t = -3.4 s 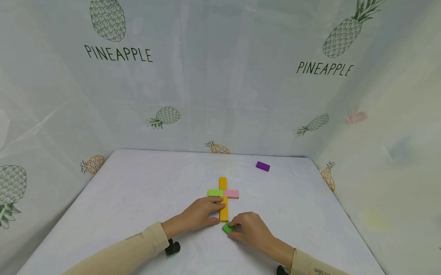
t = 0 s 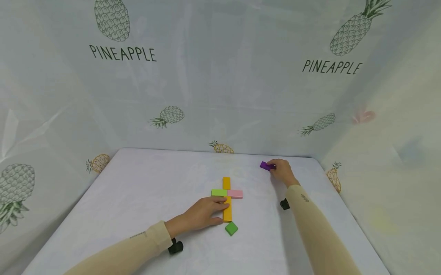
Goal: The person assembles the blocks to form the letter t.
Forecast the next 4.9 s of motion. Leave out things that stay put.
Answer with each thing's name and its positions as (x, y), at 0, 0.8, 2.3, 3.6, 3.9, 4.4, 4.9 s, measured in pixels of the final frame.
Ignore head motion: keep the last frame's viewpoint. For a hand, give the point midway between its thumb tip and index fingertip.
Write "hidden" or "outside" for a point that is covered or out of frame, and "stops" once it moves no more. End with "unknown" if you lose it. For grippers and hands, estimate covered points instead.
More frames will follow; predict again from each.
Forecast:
purple rectangular block: (267, 166) (268, 171) (266, 202) (251, 232) (250, 233) stops
right hand: (272, 168) (274, 172) (271, 207) (256, 238) (255, 240) stops

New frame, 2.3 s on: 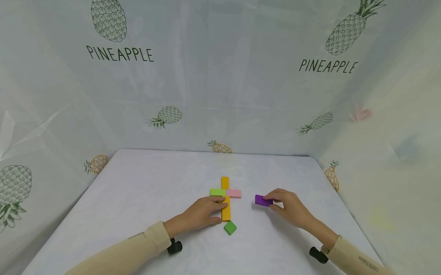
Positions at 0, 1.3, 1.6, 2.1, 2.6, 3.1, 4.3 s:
purple rectangular block: (264, 201) (250, 231) (248, 232) stops
right hand: (269, 206) (254, 237) (253, 239) stops

